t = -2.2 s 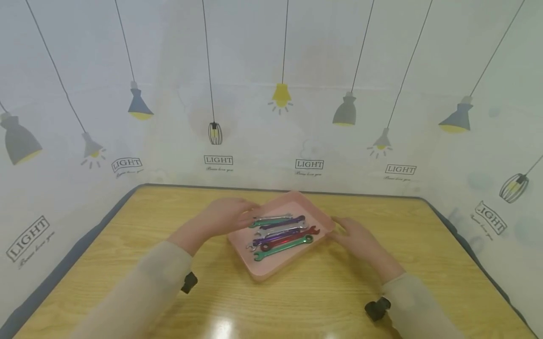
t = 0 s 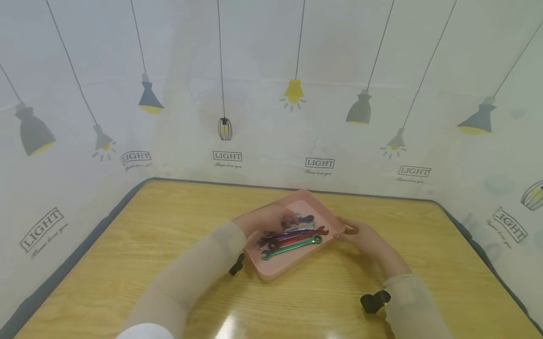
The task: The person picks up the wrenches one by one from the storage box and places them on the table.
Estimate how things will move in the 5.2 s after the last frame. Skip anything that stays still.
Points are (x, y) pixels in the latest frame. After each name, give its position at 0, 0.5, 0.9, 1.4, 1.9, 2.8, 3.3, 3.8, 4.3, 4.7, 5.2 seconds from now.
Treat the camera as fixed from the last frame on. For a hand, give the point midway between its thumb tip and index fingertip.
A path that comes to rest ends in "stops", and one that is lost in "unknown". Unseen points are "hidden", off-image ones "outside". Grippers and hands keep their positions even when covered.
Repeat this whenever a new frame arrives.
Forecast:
silver open-end wrench: (292, 229) (291, 230) (289, 230) (289, 232) (289, 232) (264, 214) (235, 211) (222, 216) (220, 220) stops
left hand: (290, 226) (289, 228) (291, 230) (290, 230) (291, 228) (265, 206) (239, 204) (227, 210) (223, 215) (222, 215) (230, 202)

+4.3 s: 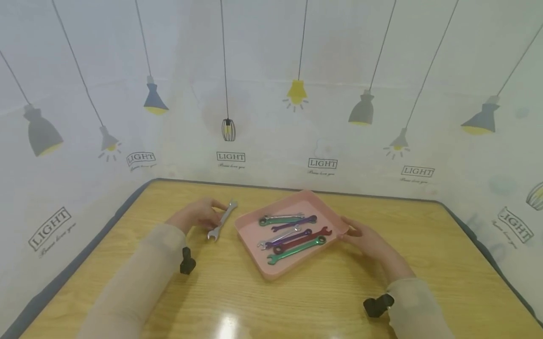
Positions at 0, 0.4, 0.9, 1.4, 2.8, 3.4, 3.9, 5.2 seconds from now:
left hand: (227, 215) (226, 215) (233, 202) (259, 202) (308, 208) (308, 210) (304, 216) (302, 220)

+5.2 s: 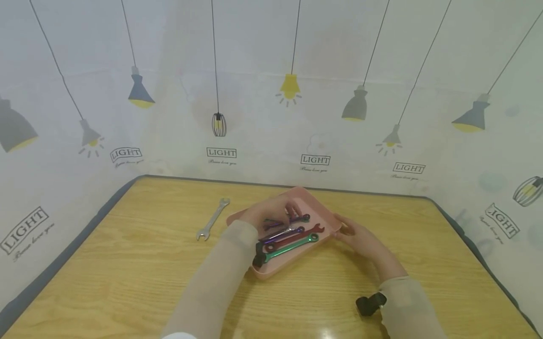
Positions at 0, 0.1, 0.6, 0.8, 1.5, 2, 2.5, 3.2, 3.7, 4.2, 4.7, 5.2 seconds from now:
purple combination wrench: (288, 221) (288, 221) (287, 215) (285, 212) (274, 198) (250, 200) (230, 200) (204, 207) (200, 216) stops
left hand: (295, 217) (294, 217) (294, 210) (292, 207) (284, 192) (260, 193) (239, 192) (215, 197) (211, 207) (210, 210) (214, 203) (235, 199)

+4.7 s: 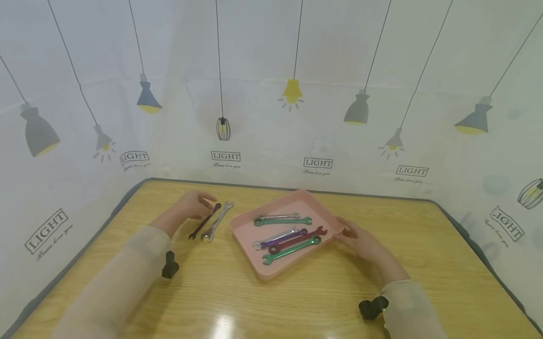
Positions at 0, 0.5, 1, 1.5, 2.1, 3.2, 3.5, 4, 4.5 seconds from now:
left hand: (219, 204) (239, 201) (261, 205) (283, 223) (295, 236) (294, 240) (294, 238) (294, 235) (288, 232)

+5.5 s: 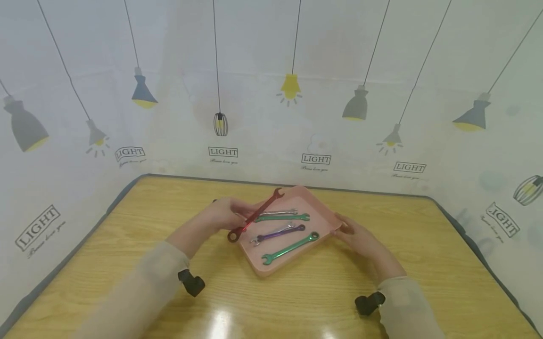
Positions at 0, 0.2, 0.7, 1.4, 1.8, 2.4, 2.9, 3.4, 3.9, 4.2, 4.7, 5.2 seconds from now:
red combination wrench: (255, 215) (245, 214) (221, 208) (194, 210) stops
left hand: (253, 216) (243, 214) (221, 208) (197, 209) (196, 211) (194, 210) (206, 200) (240, 200) (277, 212) (290, 221) (295, 239) (297, 243)

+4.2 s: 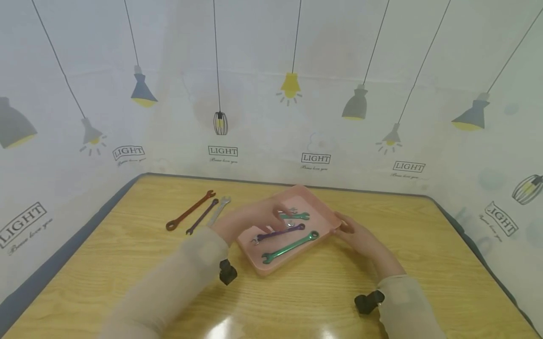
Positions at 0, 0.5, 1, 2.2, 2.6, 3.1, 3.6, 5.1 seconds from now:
green combination wrench: (290, 247) (290, 247) (291, 248) (288, 242) (286, 233) (266, 218) (229, 212) (177, 207)
left hand: (290, 221) (295, 239) (297, 242) (288, 240) (287, 230) (267, 215) (236, 206) (184, 203)

